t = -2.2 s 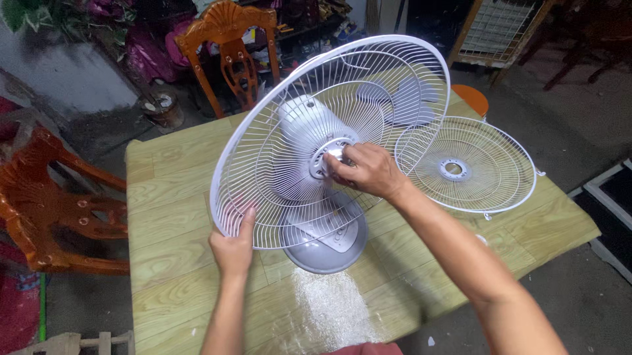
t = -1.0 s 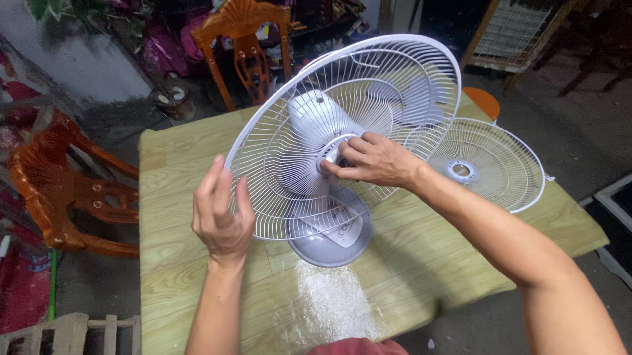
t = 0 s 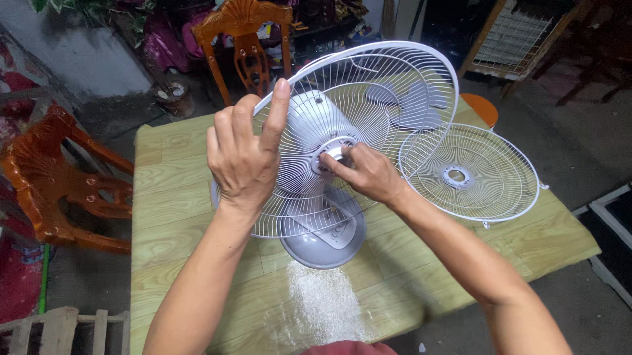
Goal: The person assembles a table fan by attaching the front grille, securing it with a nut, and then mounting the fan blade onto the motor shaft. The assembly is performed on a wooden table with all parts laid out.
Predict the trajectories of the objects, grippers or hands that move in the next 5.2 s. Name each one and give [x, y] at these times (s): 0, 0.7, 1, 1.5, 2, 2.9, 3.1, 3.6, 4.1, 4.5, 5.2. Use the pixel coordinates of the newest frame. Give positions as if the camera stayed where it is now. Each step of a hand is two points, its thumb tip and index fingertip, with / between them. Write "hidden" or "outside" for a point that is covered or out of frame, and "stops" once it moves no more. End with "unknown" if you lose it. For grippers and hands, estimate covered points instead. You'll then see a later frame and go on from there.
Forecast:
left hand: [257, 114]/[278, 87] [280, 95]/[274, 79] [280, 98]/[275, 87] [278, 95]/[272, 85] [276, 97]/[270, 89] [279, 94]/[274, 86] [281, 93]/[273, 87] [281, 94]/[273, 87] [284, 92]/[275, 86] stops
right hand: [343, 163]/[320, 156] [346, 157]/[327, 158] [341, 156]/[330, 157] [327, 169]/[331, 152] [320, 170]/[332, 149] [321, 171]/[336, 148] [322, 171]/[338, 148] [322, 171]/[340, 148] [323, 169]/[342, 148] [324, 167]/[343, 147] [355, 170]/[331, 174]

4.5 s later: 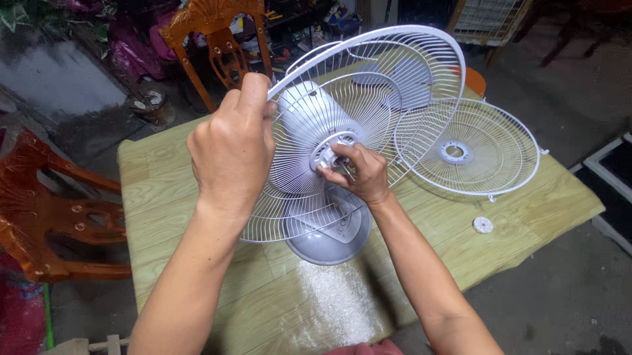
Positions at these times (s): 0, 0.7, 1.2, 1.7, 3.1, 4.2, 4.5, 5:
white wire rear fan grille with handle: [340, 136] [341, 138] [342, 139] [344, 141] [290, 153] [297, 177] stops
white plastic grille lock nut: [332, 156] [334, 155] [329, 162] [331, 164] hidden [250, 195] stops
left hand: [269, 101]/[259, 97] [274, 101]/[263, 91] [270, 99]/[262, 87] [264, 96]/[259, 81] [417, 167]/[435, 146] [455, 176]/[459, 159] [451, 159]/[452, 139] [448, 110]/[441, 95]
right hand: [321, 169]/[339, 146] [354, 169]/[330, 177] [320, 160]/[335, 157] [319, 156]/[327, 148] [407, 179]/[416, 165] [443, 191]/[443, 182] [447, 166]/[447, 161] [442, 110]/[442, 107]

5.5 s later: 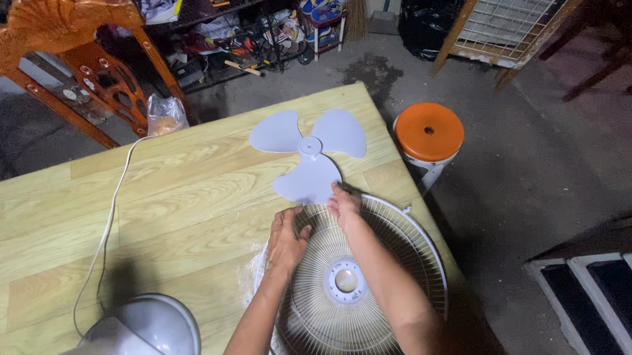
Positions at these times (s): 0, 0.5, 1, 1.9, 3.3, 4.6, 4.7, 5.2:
grey three-blade fan propeller: [310, 147] [311, 151] [308, 142] [264, 308] outside outside outside outside
left hand: [308, 229]/[298, 208] [300, 216]/[284, 199] [278, 196]/[238, 189] outside/[151, 354] outside outside outside outside
right hand: [331, 182]/[335, 190] [330, 181]/[331, 182] [337, 191]/[335, 189] [237, 332]/[282, 300] outside outside outside outside

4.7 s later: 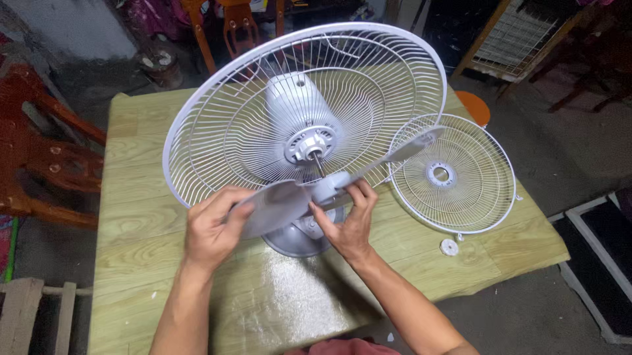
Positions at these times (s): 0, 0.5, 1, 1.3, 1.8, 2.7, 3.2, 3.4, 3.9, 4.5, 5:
white wire rear fan grille with handle: [305, 122] [300, 129] [267, 113] [260, 110] [257, 114] [258, 121] [259, 126] [258, 126] [261, 131] [261, 135] [263, 135]
grey three-blade fan propeller: [331, 186] [342, 202] [343, 199] [343, 195] [325, 184] [328, 188] [332, 191] [335, 191] [342, 193] stops
left hand: [250, 201]/[254, 196] [217, 142]/[205, 100] [206, 173]/[211, 103] [193, 181]/[201, 100] [185, 194]/[202, 97] [171, 214]/[201, 102] [175, 219]/[200, 108] [177, 219]/[198, 109] [180, 225]/[200, 114] [179, 224]/[204, 118] [181, 224]/[208, 117]
right hand: [310, 207]/[348, 181] [322, 222]/[364, 201] [322, 218]/[366, 201] [338, 195]/[356, 187] [326, 197]/[353, 184] [323, 209]/[342, 190] [338, 206]/[348, 190] [339, 206]/[354, 193] [353, 206]/[358, 195] [353, 198]/[350, 189] [344, 195]/[346, 186]

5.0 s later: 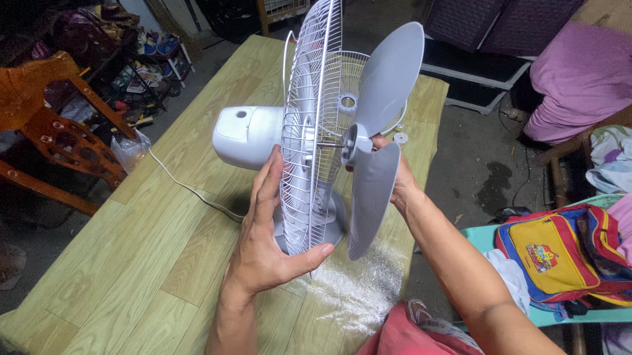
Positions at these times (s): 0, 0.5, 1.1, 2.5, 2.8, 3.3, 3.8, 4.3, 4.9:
white wire rear fan grille with handle: [311, 138] [307, 136] [304, 134] [296, 137] [297, 137] [301, 140] [307, 145] [315, 149] [318, 149]
grey three-blade fan propeller: [357, 146] [353, 147] [350, 147] [347, 147] [347, 147] [349, 147] [340, 147] [338, 148] [331, 145]
left hand: [329, 251]/[277, 157] [325, 250]/[272, 156] [325, 254]/[273, 156] [319, 256]/[264, 157] [321, 254]/[266, 157] [320, 255]/[267, 159] [321, 247]/[268, 157] [319, 249]/[276, 159] [314, 245]/[269, 160]
right hand: [363, 140]/[352, 137] [371, 145]/[360, 139] [365, 149]/[359, 134] [350, 173]/[354, 143] [351, 173]/[352, 146] [353, 168]/[352, 151] [347, 165]/[353, 130] [343, 164]/[347, 131] [337, 166]/[342, 131]

